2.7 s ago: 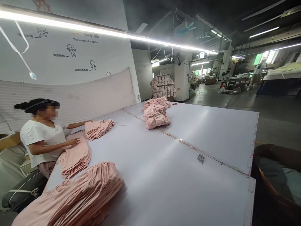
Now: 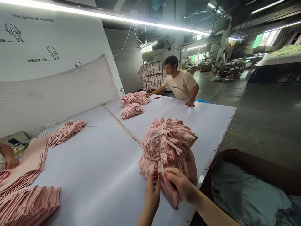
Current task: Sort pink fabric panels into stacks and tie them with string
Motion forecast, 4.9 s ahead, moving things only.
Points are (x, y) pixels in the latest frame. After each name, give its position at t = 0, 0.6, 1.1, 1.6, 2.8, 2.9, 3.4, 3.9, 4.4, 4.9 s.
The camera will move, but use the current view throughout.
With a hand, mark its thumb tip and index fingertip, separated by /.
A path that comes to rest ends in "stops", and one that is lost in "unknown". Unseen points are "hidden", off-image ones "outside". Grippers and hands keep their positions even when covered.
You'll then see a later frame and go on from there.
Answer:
bundle of pink garments with elastic waistbands: (168, 157) (171, 154) (167, 147) (166, 148) (167, 142) (166, 142) (162, 141) (162, 140) (164, 141) (158, 139)
white fabric tie string: (161, 157) (163, 156) (162, 154) (162, 150) (161, 145) (162, 145) (162, 145) (162, 147) (162, 147) (163, 150)
left hand: (159, 180)/(158, 170) (163, 171)/(160, 164) (160, 164)/(161, 162) stops
right hand: (163, 173)/(170, 184) (166, 164)/(163, 162) (164, 152)/(162, 154) (168, 159)/(163, 158) (164, 159)/(160, 158) (164, 158)/(161, 158) (166, 160)/(162, 158) (165, 160)/(161, 160) stops

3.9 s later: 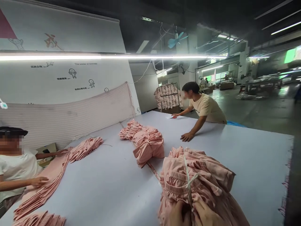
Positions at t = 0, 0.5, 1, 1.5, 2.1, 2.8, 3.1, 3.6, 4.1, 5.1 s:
bundle of pink garments with elastic waistbands: (197, 185) (197, 189) (197, 187) (197, 186) (199, 202) (198, 198) (198, 199) (198, 199) (199, 199) (200, 203)
white fabric tie string: (189, 185) (188, 186) (190, 190) (192, 191) (191, 203) (191, 199) (191, 198) (190, 202) (190, 197) (190, 203)
right hand: (196, 210)/(189, 207) (195, 207)/(190, 207) (195, 211)/(191, 211) (196, 216)/(188, 206) (200, 216)/(194, 212) (199, 215)/(195, 209) (201, 213)/(195, 213) outside (201, 208)/(191, 206) (195, 209)/(192, 210)

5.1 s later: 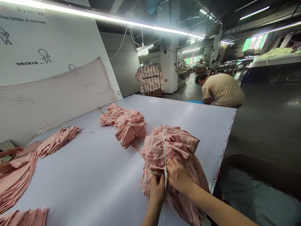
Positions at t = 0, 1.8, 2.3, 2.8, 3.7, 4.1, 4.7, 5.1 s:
white fabric tie string: (166, 168) hidden hidden (165, 161) (166, 168) (165, 168) (161, 162) (162, 160)

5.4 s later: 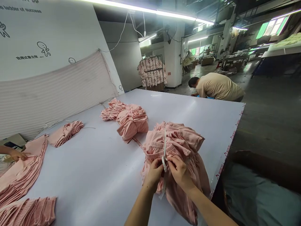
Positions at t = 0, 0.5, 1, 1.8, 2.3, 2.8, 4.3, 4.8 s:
bundle of pink garments with elastic waistbands: (174, 164) (174, 163) (174, 164) (171, 159) (172, 156) (173, 158) (174, 164) (172, 162)
left hand: (165, 165)/(165, 162) (164, 169)/(165, 167) (168, 173)/(165, 172) unknown
right hand: (170, 161)/(166, 161) (169, 156)/(168, 157) (168, 165)/(166, 168) (165, 166)/(161, 166) (162, 172)/(157, 170) (158, 164)/(156, 164) (165, 165)/(165, 168) outside

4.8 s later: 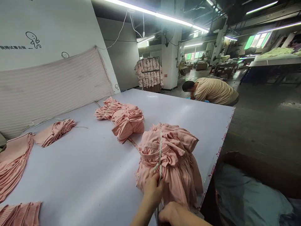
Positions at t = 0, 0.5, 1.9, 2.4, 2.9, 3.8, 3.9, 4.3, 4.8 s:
bundle of pink garments with elastic waistbands: (168, 163) (170, 167) (169, 163) (170, 165) (168, 160) (162, 155) (163, 156) (165, 158) (163, 156)
white fabric tie string: (160, 166) (158, 165) (163, 115) (171, 122) stops
left hand: (163, 179)/(163, 184) (157, 224)/(157, 211) (160, 168)/(159, 166) (153, 174)/(155, 166) (155, 167)/(159, 162) (147, 179)/(151, 178) (137, 173)/(143, 168) (131, 158)/(136, 158) (142, 199)/(149, 186)
right hand: outside (164, 166)/(162, 167) (170, 118)/(168, 118) (161, 146)/(160, 136) (153, 140)/(156, 138) (149, 129)/(151, 128) (151, 130)/(152, 128) (153, 132)/(154, 131) (146, 128)/(147, 128)

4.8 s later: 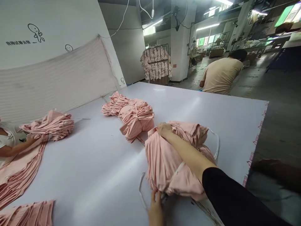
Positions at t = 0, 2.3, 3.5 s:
bundle of pink garments with elastic waistbands: (178, 160) (178, 164) (173, 155)
right hand: (157, 127)/(158, 127) (193, 173)/(191, 169) (168, 150)/(165, 140)

